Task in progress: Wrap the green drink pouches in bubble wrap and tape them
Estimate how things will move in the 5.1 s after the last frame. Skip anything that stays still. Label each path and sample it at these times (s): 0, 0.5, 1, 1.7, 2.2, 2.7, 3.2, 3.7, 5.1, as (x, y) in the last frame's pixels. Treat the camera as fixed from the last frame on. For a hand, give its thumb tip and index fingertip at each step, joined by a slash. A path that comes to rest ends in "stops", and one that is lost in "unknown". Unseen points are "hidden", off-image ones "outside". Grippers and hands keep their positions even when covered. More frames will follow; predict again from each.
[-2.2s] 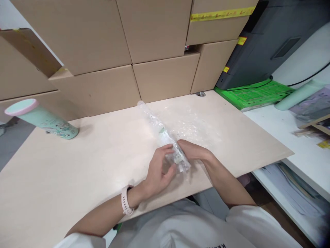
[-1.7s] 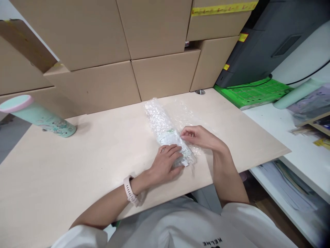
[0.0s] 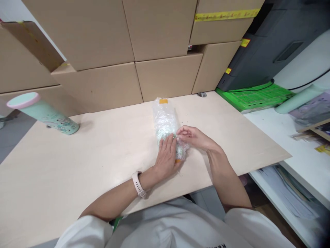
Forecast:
green and white drink pouch: (169, 141) (168, 142) (169, 143) (168, 134) (166, 142) (163, 141) (158, 133) (151, 145) (150, 152)
clear bubble wrap sheet with orange tape: (169, 131) (169, 132) (163, 131) (169, 139) (167, 144) (165, 144) (158, 133) (156, 141) (158, 138)
left hand: (182, 158)/(178, 138) (178, 160)/(179, 140) (173, 151)/(177, 133) (163, 132)/(163, 123) (164, 138)/(162, 125) (159, 139)/(153, 126) (155, 145)/(147, 132) (148, 151)/(140, 137) (142, 161)/(142, 147)
right hand: (179, 136)/(179, 135) (176, 142)/(182, 139) (170, 143)/(169, 137) (173, 136)/(175, 127) (162, 143)/(158, 129) (165, 135)/(164, 125) (168, 136)/(170, 119) (162, 137)/(162, 121) (160, 153)/(153, 136)

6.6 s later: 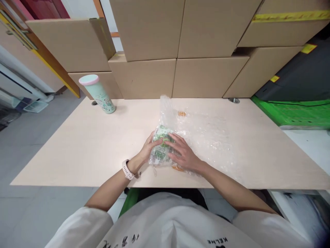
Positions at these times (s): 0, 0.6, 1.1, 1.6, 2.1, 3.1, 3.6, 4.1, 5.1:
green and white drink pouch: (162, 145) (166, 145) (154, 145) (161, 155) (175, 158) (166, 153) (164, 155) (165, 159) (169, 158)
clear bubble wrap sheet with orange tape: (188, 140) (192, 146) (189, 148) (204, 147) (214, 144) (211, 144) (214, 151) (194, 154) (198, 155)
left hand: (163, 140)/(163, 130) (165, 143)/(167, 131) (150, 133)/(148, 124) (159, 163)/(159, 153) (163, 164)/(167, 154) (157, 159)/(154, 146) (161, 163)/(152, 149) (176, 178)/(180, 168) (177, 173)/(174, 158)
right hand: (169, 154)/(164, 140) (173, 141)/(174, 124) (163, 133)/(160, 119) (187, 158)/(184, 159) (175, 161)/(171, 149) (172, 149)/(169, 143) (169, 159)/(167, 154) (181, 165)/(179, 168) (179, 169)/(174, 165)

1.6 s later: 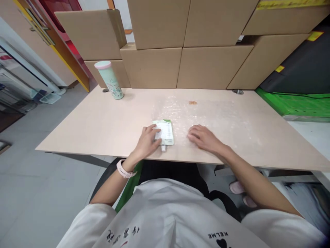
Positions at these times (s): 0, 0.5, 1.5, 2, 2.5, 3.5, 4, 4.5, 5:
green and white drink pouch: (163, 132) (176, 136) (169, 133) (167, 132) (167, 136) (170, 135) (187, 137) (180, 133) (182, 137)
clear bubble wrap sheet with orange tape: (204, 126) (213, 122) (210, 124) (212, 128) (194, 131) (198, 133) (202, 131) (188, 124) (193, 128)
left hand: (161, 140)/(162, 130) (165, 142)/(169, 133) (160, 138)/(157, 126) (164, 137)/(156, 127) (176, 153)/(180, 143) (177, 148)/(176, 135) (193, 151)/(193, 137) (195, 153)/(196, 139) (192, 154)/(196, 140)
right hand: (188, 136)/(185, 138) (176, 138)/(173, 129) (174, 130)/(171, 124) (171, 135)/(169, 132) (182, 143)/(180, 146) (179, 146)/(175, 143) (196, 137)/(189, 139) (188, 128)/(190, 134) (202, 141)/(200, 142)

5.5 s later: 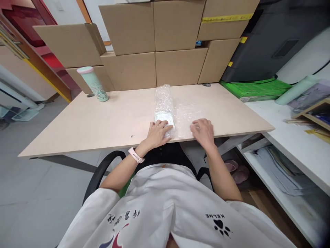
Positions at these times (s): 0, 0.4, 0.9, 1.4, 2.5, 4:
green and white drink pouch: (164, 121) (163, 121) (164, 123) (163, 125) (183, 119) (176, 123)
clear bubble wrap sheet with orange tape: (175, 114) (176, 115) (174, 115) (174, 116) (183, 113) (174, 116)
left hand: (172, 136)/(173, 127) (173, 135)/(173, 125) (173, 140)/(171, 123) (163, 130)/(154, 119) (186, 132)/(192, 121) (185, 102)/(181, 107)
right hand: (192, 126)/(193, 125) (202, 124)/(206, 124) (174, 126)/(168, 124) (171, 129)/(170, 128) (204, 126)/(209, 128) (184, 131)/(185, 125)

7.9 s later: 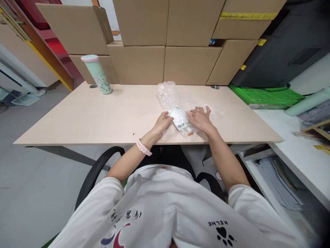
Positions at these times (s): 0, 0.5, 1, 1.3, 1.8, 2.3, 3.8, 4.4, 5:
green and white drink pouch: (179, 119) (164, 122) (162, 123) (159, 122) (173, 115) (151, 124) (159, 123) (162, 123) (166, 126)
clear bubble wrap sheet with orange tape: (185, 112) (180, 117) (176, 120) (177, 118) (182, 118) (184, 116) (183, 120) stops
left hand: (173, 117)/(170, 112) (143, 108)/(141, 102) (150, 132)/(146, 138) (149, 138)/(149, 133) (148, 144)/(148, 133) (145, 144)/(144, 136) (165, 129)/(164, 118) (178, 127)/(178, 127) (167, 126)/(167, 121)
right hand: (189, 108)/(190, 118) (171, 117)/(169, 114) (167, 127)/(166, 118) (162, 122)/(165, 112) (177, 117)/(174, 110) (159, 125)/(154, 121) (161, 127)/(155, 124) (174, 136)/(172, 139) (175, 133)/(171, 128)

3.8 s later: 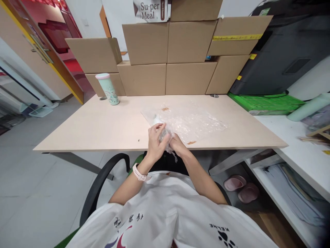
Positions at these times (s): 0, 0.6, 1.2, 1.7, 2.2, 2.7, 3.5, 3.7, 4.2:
green and white drink pouch: (162, 130) (165, 129) (169, 132) (164, 131) (178, 129) (181, 129) (177, 129) stops
clear bubble wrap sheet with orange tape: (184, 126) (186, 125) (186, 126) (186, 126) (192, 124) (196, 127) (188, 126) stops
left hand: (168, 134)/(166, 125) (180, 133)/(180, 133) (170, 132)/(170, 128) (157, 134)/(157, 127) (186, 142)/(184, 126) (179, 138)/(185, 126) (181, 140)/(190, 133) (180, 140)/(190, 132) (192, 151)/(189, 136)
right hand: (164, 133)/(158, 130) (176, 142)/(175, 145) (178, 139)/(174, 135) (174, 140)/(171, 135) (180, 139)/(177, 139) (186, 137)/(186, 140) (180, 112)/(183, 106) (178, 113)/(180, 106) (179, 113)/(181, 104)

